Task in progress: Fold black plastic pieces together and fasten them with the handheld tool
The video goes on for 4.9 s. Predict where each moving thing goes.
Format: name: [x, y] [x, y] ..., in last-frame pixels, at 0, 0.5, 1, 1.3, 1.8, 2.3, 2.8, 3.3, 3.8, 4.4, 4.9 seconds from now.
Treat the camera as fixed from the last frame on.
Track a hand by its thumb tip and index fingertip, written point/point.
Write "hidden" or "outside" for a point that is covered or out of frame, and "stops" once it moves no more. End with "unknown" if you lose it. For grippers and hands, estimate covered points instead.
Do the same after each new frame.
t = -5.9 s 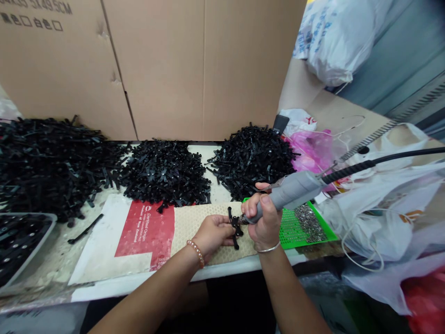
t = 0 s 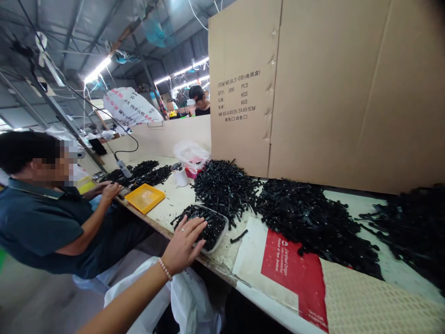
long black plastic strip: [239, 237] [239, 237] [239, 237] [239, 237] hidden hidden hidden hidden hidden [238, 240] [255, 260]
left hand: [202, 239]/[209, 223] [221, 233]/[213, 211] [199, 225]/[183, 208] [205, 235]/[177, 217] [211, 236]/[184, 216] [203, 233]/[181, 217] [181, 219]/[176, 211] [178, 205]/[180, 202] [189, 209]/[192, 205] [182, 205]/[187, 202] [267, 289]/[266, 275]

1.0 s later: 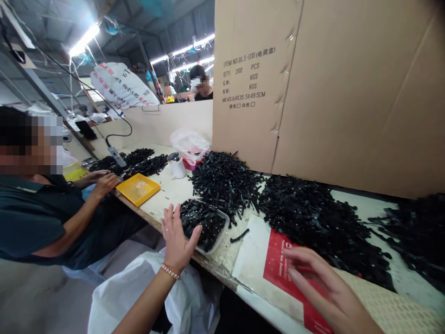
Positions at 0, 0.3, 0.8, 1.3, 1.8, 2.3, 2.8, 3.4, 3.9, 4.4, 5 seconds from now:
long black plastic strip: [240, 236] [240, 236] hidden hidden hidden hidden hidden [238, 239] [257, 263] [290, 304] [289, 298]
left hand: [197, 225]/[180, 205] [204, 235]/[173, 215] [210, 236]/[180, 214] [202, 233]/[177, 214] [178, 216]/[173, 206] [174, 201]/[177, 196] [186, 205]/[190, 201] [179, 200]/[185, 197] [275, 306]/[273, 287] [310, 318]/[297, 296] [296, 298]/[294, 290]

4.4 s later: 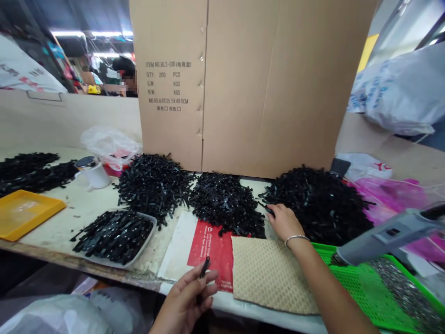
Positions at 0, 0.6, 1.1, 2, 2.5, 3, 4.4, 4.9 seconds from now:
long black plastic strip: [203, 275] [200, 269] [202, 258] hidden hidden hidden hidden hidden
black plastic hinge assembly: [268, 210] [271, 210] [277, 215] hidden hidden hidden [221, 270] [194, 279]
left hand: [209, 277]/[207, 265] [201, 267]/[202, 261] [203, 258]/[208, 254] [169, 206]/[178, 205] [167, 206]/[170, 207] [171, 213]/[171, 211] [225, 269]/[228, 269] [196, 266]/[199, 272]
right hand: [270, 213]/[267, 208] [275, 215]/[269, 210] [284, 219]/[275, 210] unknown

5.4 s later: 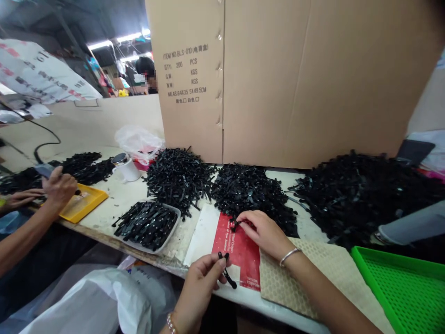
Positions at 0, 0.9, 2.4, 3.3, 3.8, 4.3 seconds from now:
black plastic hinge assembly: [227, 270] [245, 261] [251, 271] [249, 269] [251, 274] [257, 274]
left hand: [228, 258]/[230, 263] [249, 264]/[253, 278] [257, 275]/[261, 293] [249, 268]/[243, 268] [248, 265]/[237, 252] [262, 278]/[259, 279]
right hand: [242, 221]/[238, 223] [251, 246]/[242, 237] [255, 262]/[249, 250] [252, 261]/[250, 253] [258, 275]/[256, 266] [269, 292]/[266, 277]

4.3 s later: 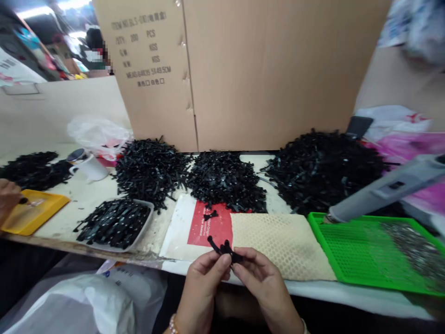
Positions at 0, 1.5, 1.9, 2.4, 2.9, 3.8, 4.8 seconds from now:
grey electric screwdriver: [386, 188] outside outside outside outside outside outside
black plastic hinge assembly: [226, 252] [312, 243] [314, 244] [314, 244] [312, 244] [307, 245] [307, 246]
left hand: [229, 256]/[229, 256] [331, 244]/[313, 245] [332, 245]/[312, 246] [331, 244]/[312, 246] [330, 246]/[312, 246] [321, 245]/[308, 243] [314, 245]/[308, 243]
right hand: [236, 267]/[235, 254] [437, 230]/[432, 222] [441, 236]/[437, 230] [433, 235]/[428, 230] outside [368, 196]/[357, 192] [356, 201]/[350, 195]

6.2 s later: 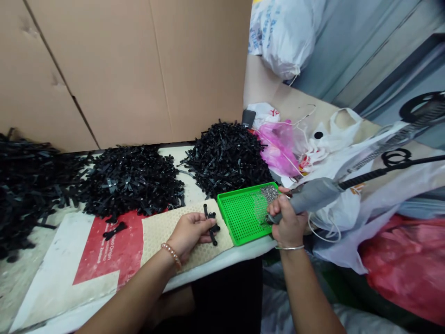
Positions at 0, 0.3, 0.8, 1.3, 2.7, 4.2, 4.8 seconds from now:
grey electric screwdriver: [311, 197] [304, 196] [302, 196] [268, 191] [263, 193] stops
right hand: [279, 194]/[279, 190] [276, 195]/[276, 191] [274, 195]/[276, 192] [239, 192]/[237, 186] [232, 196]/[232, 189] stops

